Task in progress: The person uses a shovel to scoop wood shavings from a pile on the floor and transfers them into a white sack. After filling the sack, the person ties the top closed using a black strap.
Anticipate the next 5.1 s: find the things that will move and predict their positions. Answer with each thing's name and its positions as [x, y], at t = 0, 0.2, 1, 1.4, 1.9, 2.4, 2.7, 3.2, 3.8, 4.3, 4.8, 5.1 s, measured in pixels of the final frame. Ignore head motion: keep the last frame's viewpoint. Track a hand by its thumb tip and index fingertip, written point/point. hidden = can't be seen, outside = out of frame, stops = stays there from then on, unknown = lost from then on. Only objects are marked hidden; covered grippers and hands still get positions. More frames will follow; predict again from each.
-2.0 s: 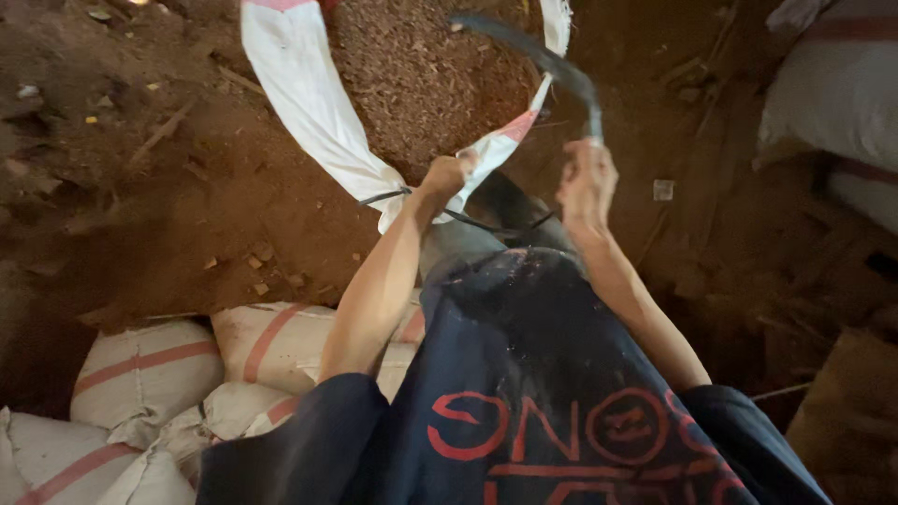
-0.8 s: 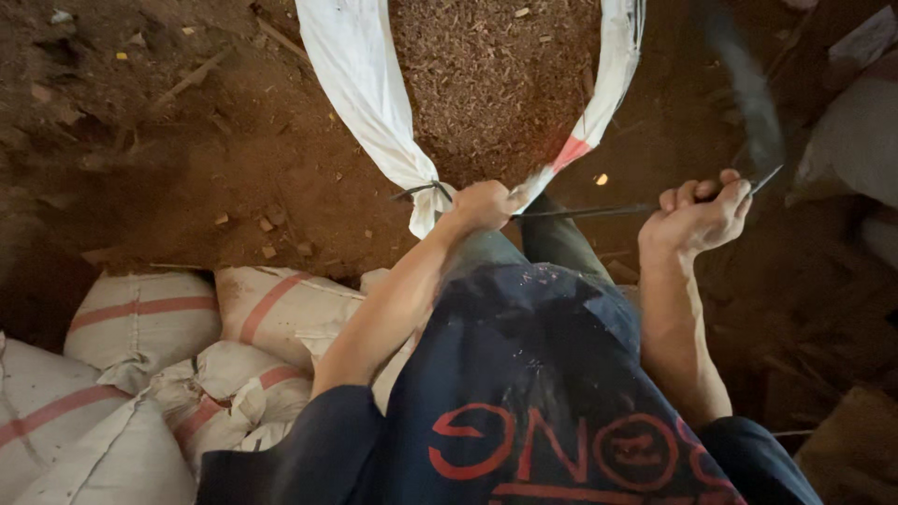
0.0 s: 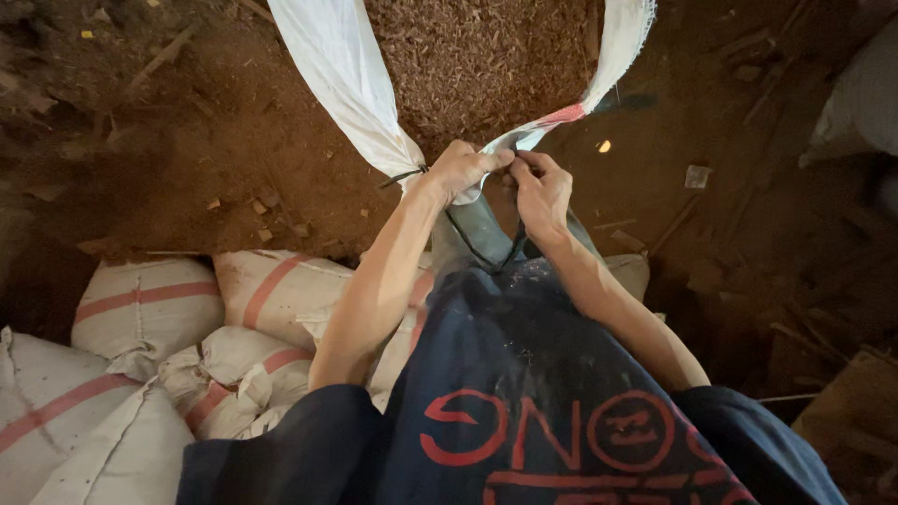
white sack of wood shavings: [463, 63] [460, 63] [478, 46] [478, 45] [482, 55] [501, 24] [492, 21] outside outside [450, 11] outside outside
black strap: [516, 151] [509, 151] [505, 202] [506, 200] [514, 195] [355, 55] [410, 50] [431, 41] [421, 37] [422, 42] [414, 49] [414, 55]
left hand: [507, 152]/[489, 172] [497, 139]/[499, 155] [495, 153]/[495, 143] [497, 152]/[494, 143] [482, 129]/[482, 129] [315, 37]/[319, 36] [351, 46]/[338, 43] [413, 110]/[415, 101] [423, 104]/[430, 116] [403, 100]/[431, 107] [447, 103]/[442, 113] [441, 122]/[435, 121]
right hand: [513, 160]/[511, 159] [512, 160]/[512, 160] [514, 148]/[501, 153] [510, 142]/[492, 153] [507, 145]/[500, 156] [519, 138]/[538, 124] [455, 94]/[459, 104] [451, 90]/[440, 102] [440, 79]/[433, 93] [443, 82]/[436, 84] [444, 87]/[449, 79] [446, 96]/[455, 80]

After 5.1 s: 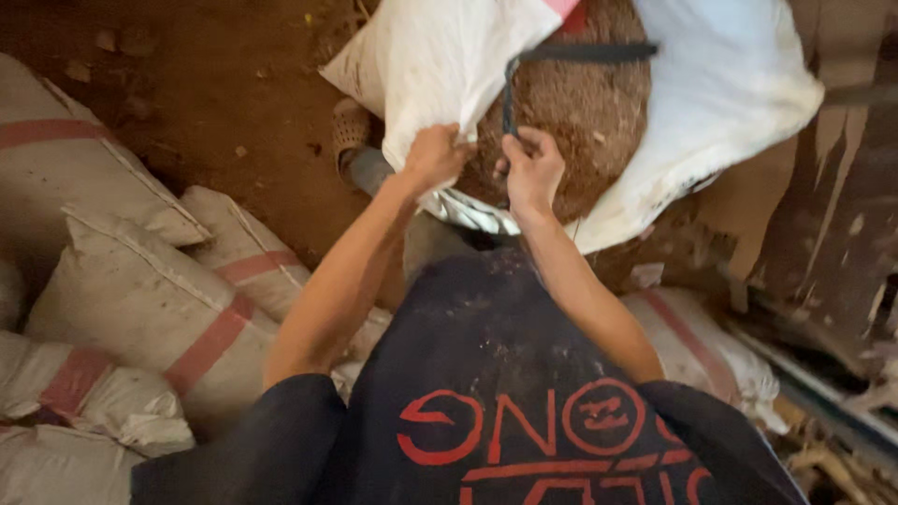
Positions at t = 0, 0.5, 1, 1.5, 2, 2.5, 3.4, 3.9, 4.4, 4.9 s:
white sack of wood shavings: [575, 98] [580, 109] [568, 101] [565, 95] [559, 85] [566, 82] [579, 83] [583, 89] [589, 86] [582, 75]
black strap: [509, 91] [505, 98] [516, 77] [518, 91] [523, 102] [529, 90] [545, 75] [553, 68] [463, 115] outside
left hand: [474, 148]/[462, 143] [471, 146]/[464, 146] [470, 149]/[458, 133] [462, 169]/[458, 136] [447, 142]/[438, 129] [455, 137]/[455, 132] [451, 122]/[457, 129] [451, 114]/[455, 127] [448, 102]/[447, 81] outside
right hand: [509, 138]/[517, 132] [502, 142]/[503, 141] [472, 132]/[459, 121] [467, 121]/[443, 129] [450, 125]/[442, 130] [470, 118]/[452, 125] [472, 124]/[457, 126] [473, 121]/[463, 126] [489, 114]/[479, 125] [497, 124]/[493, 124]

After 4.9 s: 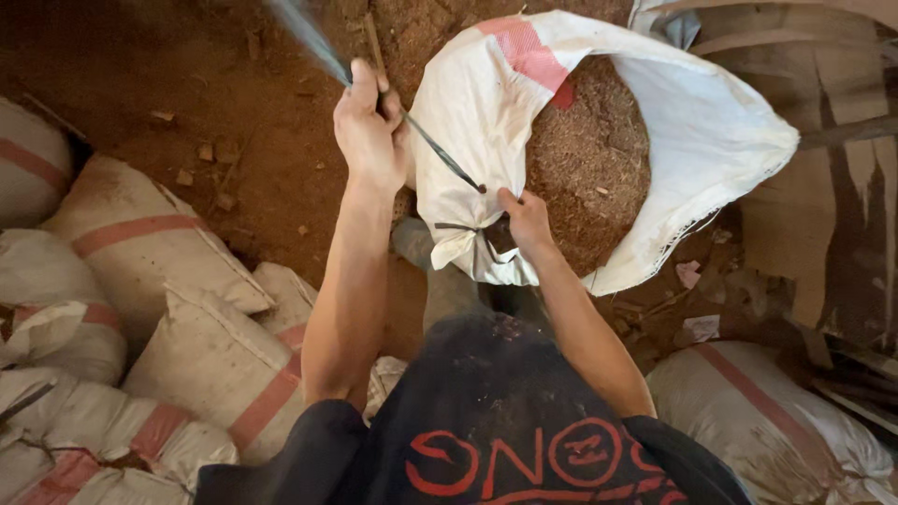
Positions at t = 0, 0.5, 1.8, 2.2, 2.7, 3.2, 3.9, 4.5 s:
white sack of wood shavings: [578, 140] [582, 134] [558, 180] [542, 159] [521, 152] [503, 189] [553, 138] [558, 135]
black strap: [393, 109] [525, 73] [612, 267] [612, 246] [579, 214] [673, 260] [528, 246] [627, 260]
left hand: [371, 66]/[396, 97] [521, 148]/[480, 99] [478, 221]/[467, 201] [514, 221]/[520, 184] [490, 165]/[467, 160] [491, 180]/[488, 172] [513, 222]/[506, 188] [506, 211]/[517, 190]
right hand: [501, 191]/[500, 190] [513, 153]/[504, 163] [613, 316]/[605, 325] [577, 281]/[587, 288] [537, 218]/[536, 228] [529, 223]/[550, 220] [616, 249]/[615, 251] [655, 242]/[640, 248]

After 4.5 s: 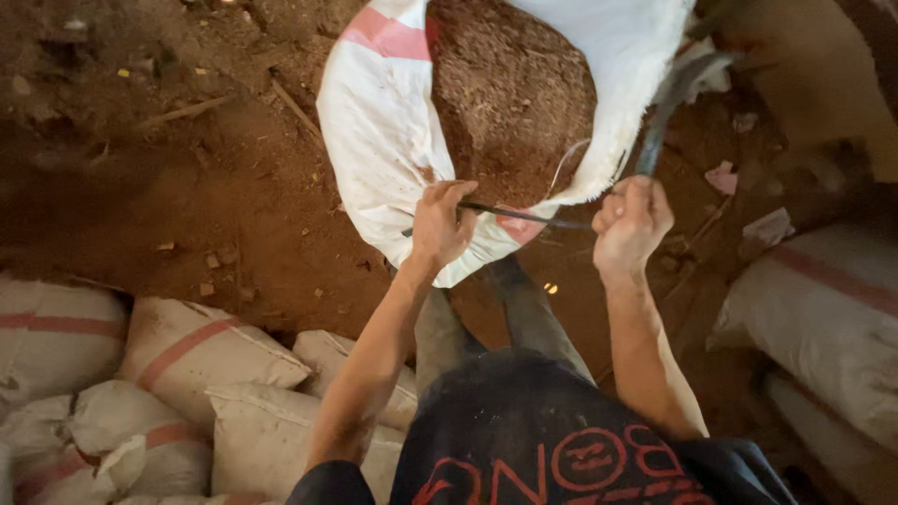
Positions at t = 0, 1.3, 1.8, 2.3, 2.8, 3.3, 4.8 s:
white sack of wood shavings: [491, 112] [459, 137] [456, 128] [465, 138] [460, 139] [455, 137] [489, 142]
black strap: [617, 210] [556, 209] [566, 217] [540, 204] [540, 216] [534, 253] [536, 247]
left hand: [475, 210]/[476, 185] [526, 215]/[517, 242] [532, 226]/[522, 251] [524, 216]/[518, 224] [519, 232]/[517, 225] [528, 229]/[502, 229] [530, 252]/[532, 236]
right hand: [641, 178]/[626, 192] [553, 227]/[544, 238] [559, 235]/[550, 236] [529, 229]/[526, 228] [516, 240]/[506, 229] [545, 239]/[544, 234] [545, 225]/[513, 228]

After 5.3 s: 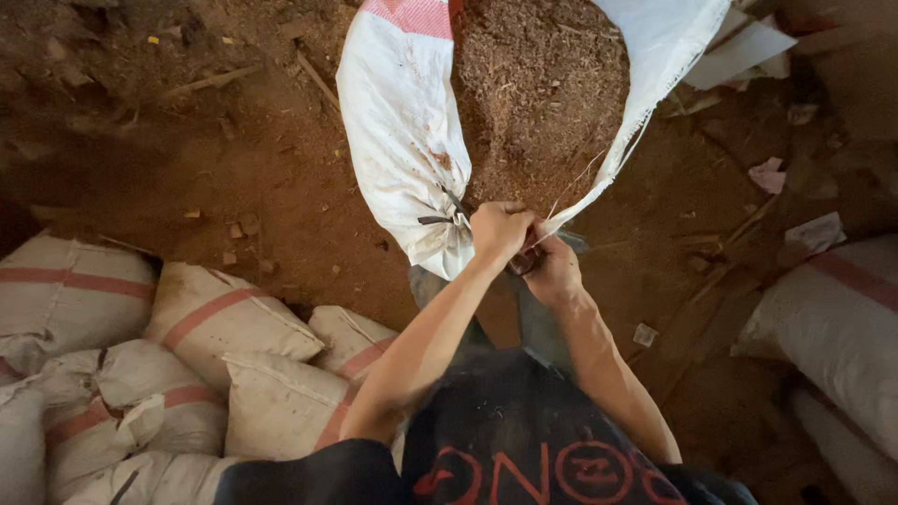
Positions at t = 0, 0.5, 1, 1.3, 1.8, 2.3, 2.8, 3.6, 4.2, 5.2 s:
white sack of wood shavings: [508, 112] [509, 97] [489, 74] [456, 77] [455, 80] [457, 62] [476, 64] [487, 64] [510, 70] [513, 62]
black strap: [528, 255] [507, 161] [504, 122] [450, 163] [459, 120] [464, 60] [500, 43] outside [512, 32] [514, 44]
left hand: [527, 214]/[525, 211] [494, 134]/[487, 121] [466, 188]/[426, 142] [484, 211]/[443, 171] [491, 211]/[458, 174] [509, 126]/[502, 120] [515, 72]/[517, 70] outside [465, 102]/[465, 105] [477, 125]/[480, 130]
right hand: [542, 222]/[533, 237] [554, 218]/[562, 200] [525, 112]/[519, 134] [458, 33]/[461, 57] [462, 48]/[455, 62] [448, 40]/[449, 45] [514, 137]/[512, 119] [525, 90]/[537, 64] [512, 113]/[515, 118] [507, 103]/[517, 100]

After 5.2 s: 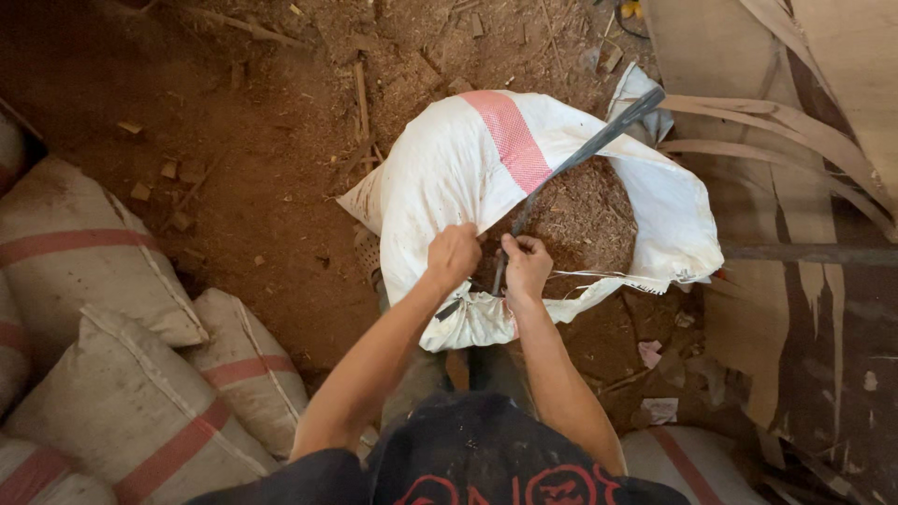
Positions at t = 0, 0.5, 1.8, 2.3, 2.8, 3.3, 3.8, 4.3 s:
white sack of wood shavings: [526, 210] [527, 211] [511, 218] [511, 214] [522, 213] [537, 218] [538, 213] [538, 227]
black strap: [533, 199] [538, 205] [497, 275] [496, 280] [484, 275] [465, 227] [458, 195] [521, 129]
left hand: [474, 238]/[472, 242] [471, 235]/[468, 238] [471, 268]/[470, 253] [477, 280]/[470, 256] [470, 262]/[465, 252] [445, 222]/[443, 208] [441, 180]/[434, 148] [554, 136]/[556, 102]
right hand: [506, 237]/[512, 238] [519, 239]/[518, 239] [491, 253]/[489, 248] [476, 243]/[464, 252] [469, 241]/[460, 252] [496, 230]/[495, 225] [501, 232]/[503, 236] [483, 245]/[489, 221]

